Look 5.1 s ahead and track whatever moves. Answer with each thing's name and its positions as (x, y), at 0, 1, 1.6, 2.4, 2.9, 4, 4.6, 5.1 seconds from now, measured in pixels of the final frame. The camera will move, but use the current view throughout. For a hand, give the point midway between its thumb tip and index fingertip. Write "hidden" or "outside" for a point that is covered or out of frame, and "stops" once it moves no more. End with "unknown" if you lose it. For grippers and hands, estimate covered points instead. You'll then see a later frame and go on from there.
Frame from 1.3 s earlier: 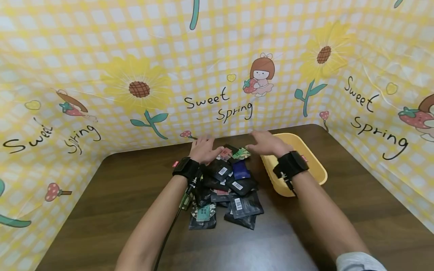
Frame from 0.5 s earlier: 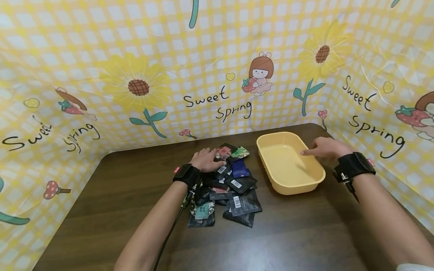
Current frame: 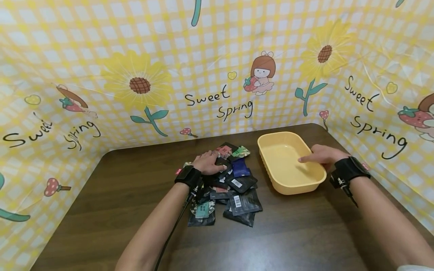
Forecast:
purple sachet: (239, 168) (239, 168) (239, 168) (247, 164) (251, 162) (252, 153) (277, 144) (292, 164)
left hand: (215, 159) (239, 165) (242, 165) (241, 159) (243, 161) (240, 155) (267, 145) (287, 150)

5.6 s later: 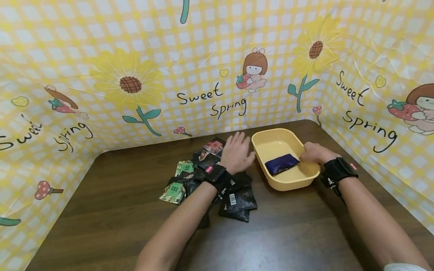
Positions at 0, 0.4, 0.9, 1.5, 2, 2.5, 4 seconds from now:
black sachet with barcode: (210, 162) (210, 162) (210, 162) (220, 164) (220, 164) (220, 161) (284, 154)
left hand: (244, 144) (219, 155) (215, 159) (215, 160) (213, 162) (211, 155) (282, 152)

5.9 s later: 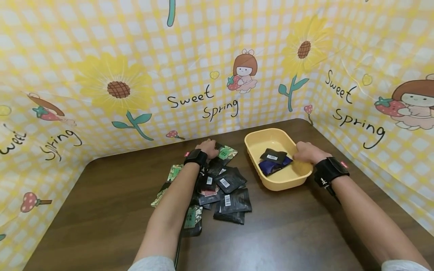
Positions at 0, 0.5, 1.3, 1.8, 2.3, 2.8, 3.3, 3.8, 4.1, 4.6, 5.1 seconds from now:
pink and black sachet: (213, 148) (213, 148) (214, 149) (214, 148) (242, 146) (278, 143) (281, 162) (274, 166) stops
left hand: (210, 146) (209, 150) (209, 149) (207, 148) (230, 137) (268, 144) (283, 156) (258, 140) (236, 137) (228, 150) (228, 154)

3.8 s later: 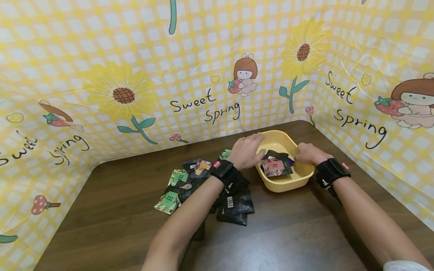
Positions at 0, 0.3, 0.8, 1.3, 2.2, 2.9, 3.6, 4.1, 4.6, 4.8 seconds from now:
green patterned sachet: (227, 154) (227, 154) (227, 154) (234, 155) hidden hidden hidden (280, 166) stops
left hand: (259, 142) (238, 139) (230, 152) (230, 156) (228, 154) (255, 143) (276, 146) (271, 147) (244, 157) (242, 163)

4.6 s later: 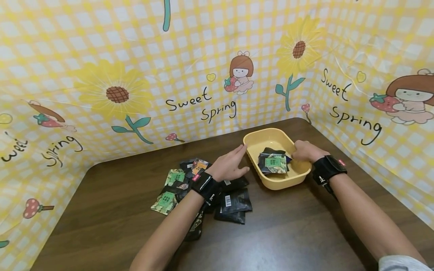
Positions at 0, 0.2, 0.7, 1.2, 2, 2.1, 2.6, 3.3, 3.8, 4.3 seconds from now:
black sachet with barcode: (236, 183) (236, 183) (236, 183) (237, 179) (237, 179) (237, 178) (240, 157) (272, 152) (280, 157) (280, 167)
left hand: (241, 155) (239, 162) (235, 173) (236, 174) (233, 172) (232, 171) (235, 159) (264, 155) (271, 158) (279, 161)

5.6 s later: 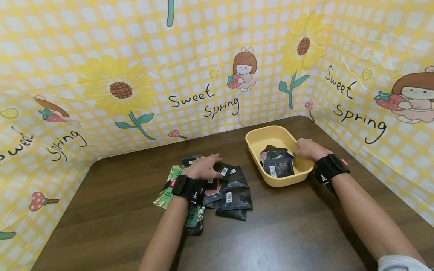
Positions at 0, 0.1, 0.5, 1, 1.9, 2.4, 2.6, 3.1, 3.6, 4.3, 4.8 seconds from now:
black sachet with barcode: (221, 169) (221, 169) (223, 170) (226, 169) (223, 165) (228, 155) (234, 149) (259, 149) (283, 161) (285, 166) (285, 166)
left hand: (216, 166) (216, 168) (216, 169) (218, 167) (216, 165) (219, 156) (222, 151) (248, 150) (270, 154) (262, 162) (243, 167)

